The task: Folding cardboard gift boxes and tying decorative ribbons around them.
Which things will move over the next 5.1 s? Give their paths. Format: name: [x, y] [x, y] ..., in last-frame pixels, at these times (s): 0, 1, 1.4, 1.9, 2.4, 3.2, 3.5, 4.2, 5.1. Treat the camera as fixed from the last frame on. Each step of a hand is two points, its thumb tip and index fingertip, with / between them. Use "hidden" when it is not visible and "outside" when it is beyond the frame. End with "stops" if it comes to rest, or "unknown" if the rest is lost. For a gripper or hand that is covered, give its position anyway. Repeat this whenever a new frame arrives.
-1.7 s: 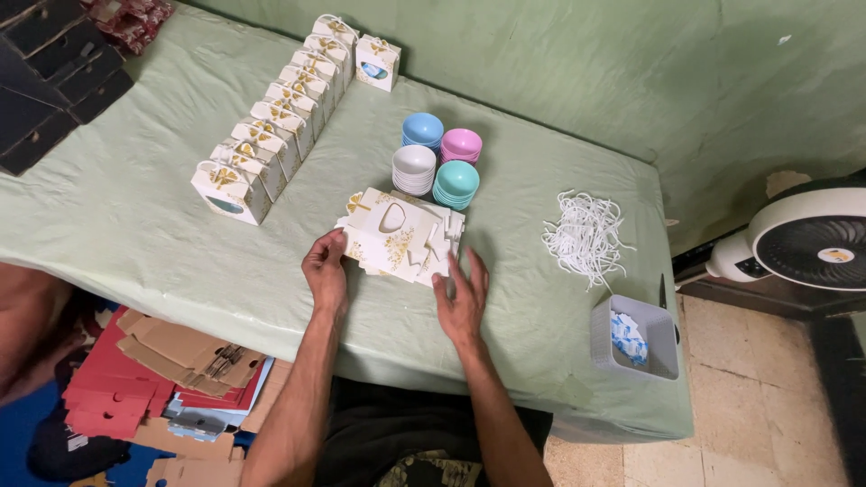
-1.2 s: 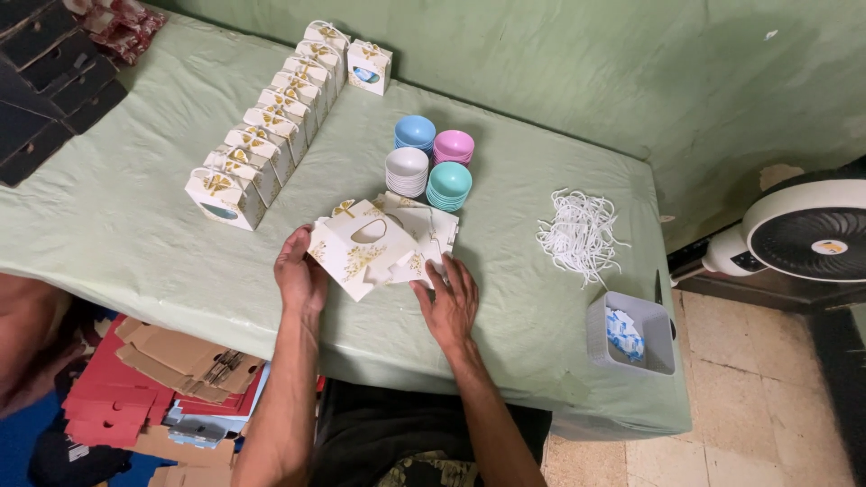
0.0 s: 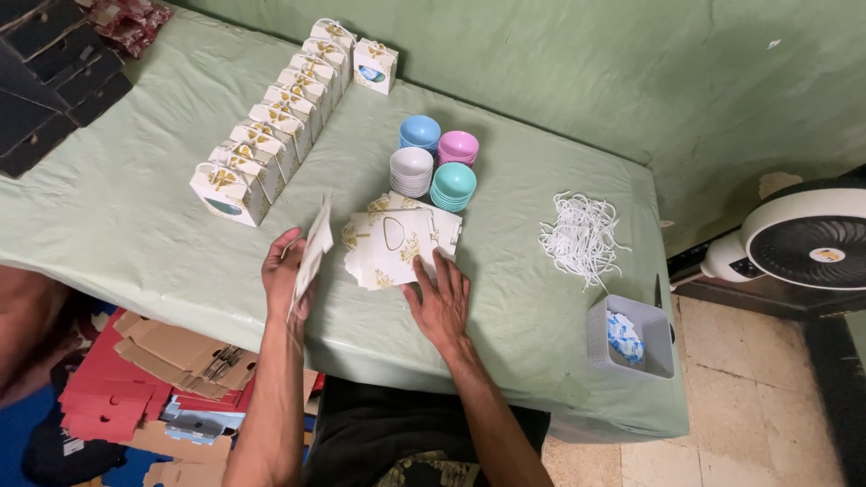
white and gold cardboard gift box: [313, 254] [471, 327] [494, 342] [491, 331] [491, 330] [472, 300] [483, 304] [489, 306] [499, 319]
left hand: [304, 244]/[298, 231] [421, 291]/[420, 276] [462, 298]/[468, 285] [461, 301]/[476, 285] [489, 360]/[471, 289] [486, 339]/[470, 290] [494, 350]/[474, 303] [487, 354]/[470, 281] [467, 338]/[462, 281]
right hand: [403, 283]/[415, 260] [526, 327]/[480, 311] [544, 342]/[484, 309] [520, 331]/[482, 317] [535, 314]/[518, 300] [477, 347]/[493, 304] [501, 325]/[514, 295] [499, 327]/[507, 298] [479, 367]/[494, 318]

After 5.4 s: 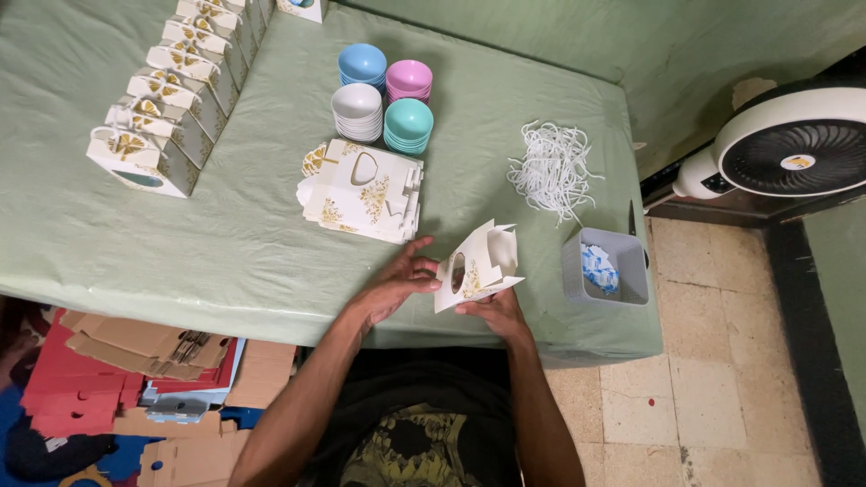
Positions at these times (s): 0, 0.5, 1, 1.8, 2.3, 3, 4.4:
white and gold cardboard gift box: [478, 268] [470, 258] [456, 263] [456, 261] [456, 260] [455, 265] [461, 259]
left hand: [440, 289]/[432, 237] [439, 281]/[425, 236] [427, 279]/[422, 248] [425, 316]/[431, 254] [454, 298]/[433, 258] [452, 299]/[436, 259] [460, 290]/[438, 260]
right hand: [456, 313]/[464, 272] [450, 307]/[461, 265] [438, 309]/[477, 256] [439, 306]/[478, 259] [449, 308]/[474, 250] [463, 228]/[453, 223] [483, 245]/[479, 224]

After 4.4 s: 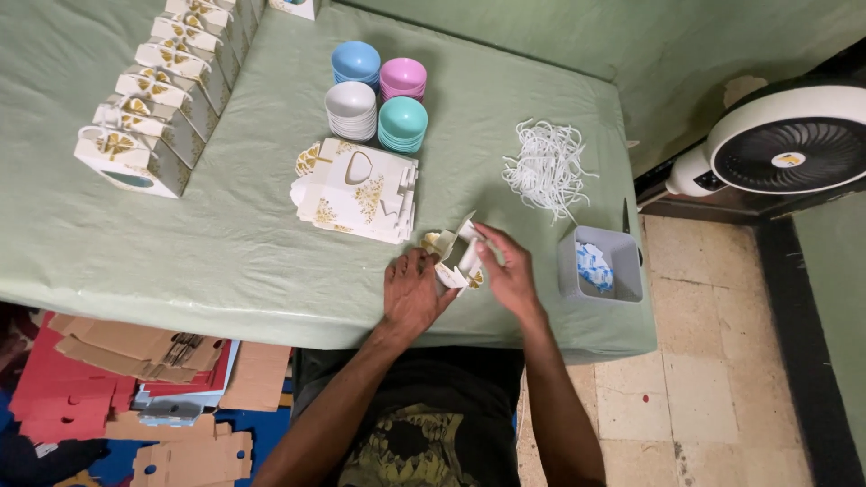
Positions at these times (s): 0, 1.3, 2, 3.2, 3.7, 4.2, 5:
left hand: [456, 289]/[434, 260] [448, 269]/[431, 233] [452, 268]/[439, 245] [452, 277]/[436, 241] [450, 289]/[436, 250] [442, 268]/[429, 243] [455, 295]/[431, 221]
right hand: [479, 244]/[475, 224] [467, 259]/[485, 242] [467, 254]/[479, 236] [469, 273]/[478, 240] [476, 287]/[475, 255] [463, 291]/[474, 252] [472, 282]/[462, 255]

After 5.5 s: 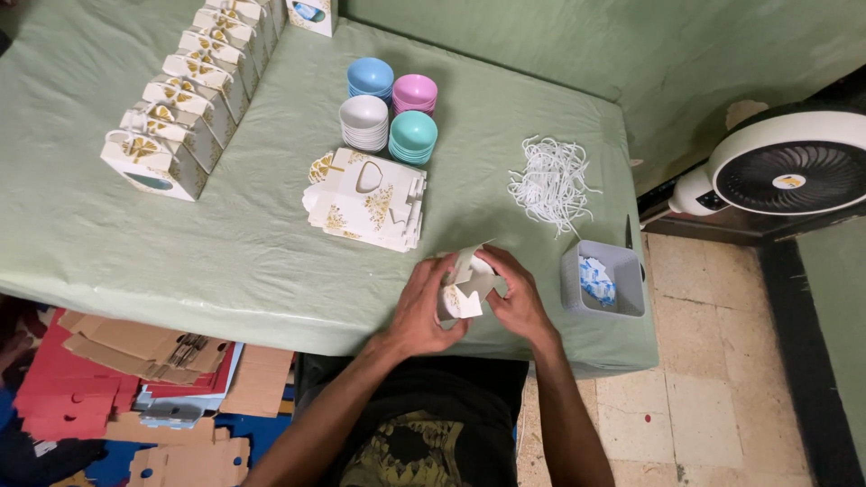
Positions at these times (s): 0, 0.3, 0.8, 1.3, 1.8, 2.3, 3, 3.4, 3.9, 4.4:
white and gold cardboard gift box: [465, 284] [457, 280] [456, 274] stops
left hand: [462, 321]/[453, 253] [458, 325]/[457, 240] [467, 300]/[439, 237] [457, 303]/[456, 243] [458, 306]/[460, 256] [466, 301]/[448, 249] [463, 302]/[457, 264] [462, 299]/[454, 265] stops
right hand: [488, 286]/[476, 252] [474, 289]/[459, 253] [460, 296]/[465, 270] [462, 283]/[481, 272] [481, 282]/[465, 268] [467, 260]/[470, 239] [470, 241]/[464, 235] [469, 247]/[453, 241] [460, 250]/[454, 241] [462, 250]/[453, 243]

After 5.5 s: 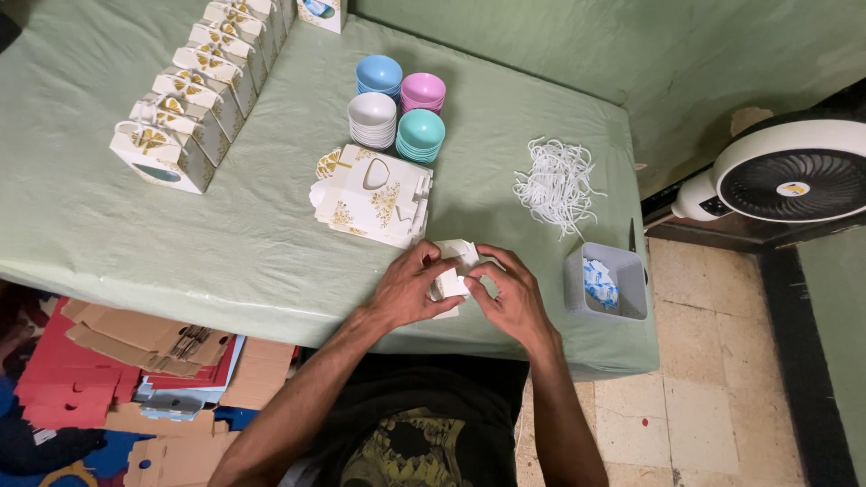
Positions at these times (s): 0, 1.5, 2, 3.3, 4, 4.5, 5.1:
left hand: [460, 295]/[457, 265] [460, 293]/[456, 262] [460, 292]/[459, 263] [447, 273]/[443, 276] [449, 273]/[457, 266] [453, 276]/[460, 266] [465, 295]/[453, 247]
right hand: [470, 281]/[472, 278] [464, 289]/[467, 276] [459, 291]/[478, 290] [467, 281]/[462, 255] [462, 271]/[468, 266] stops

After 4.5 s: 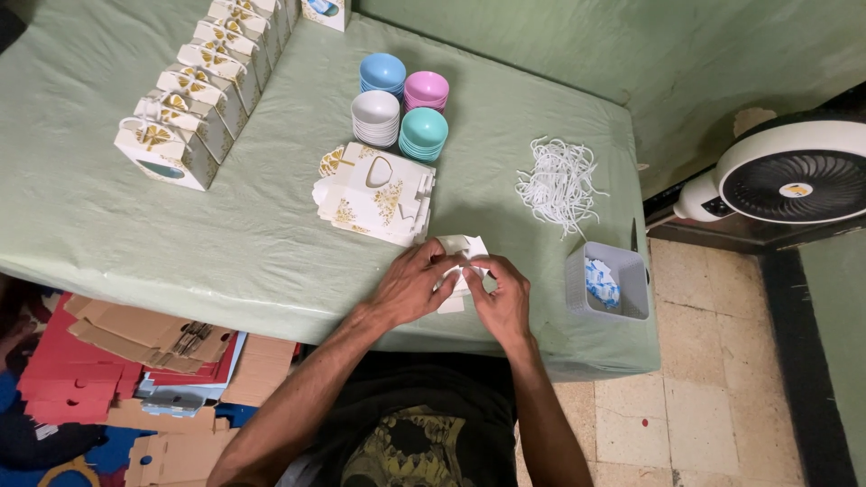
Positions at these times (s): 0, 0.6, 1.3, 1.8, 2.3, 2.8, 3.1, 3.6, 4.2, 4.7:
left hand: [455, 273]/[462, 264] [467, 292]/[455, 244] stops
right hand: [464, 268]/[470, 262] [472, 267]/[466, 260] [473, 271]/[460, 250] [483, 262]/[490, 233] [454, 259]/[461, 232] [461, 249]/[458, 233] [450, 260]/[455, 238] [456, 258]/[460, 239] [461, 254]/[458, 237] [462, 254]/[456, 239]

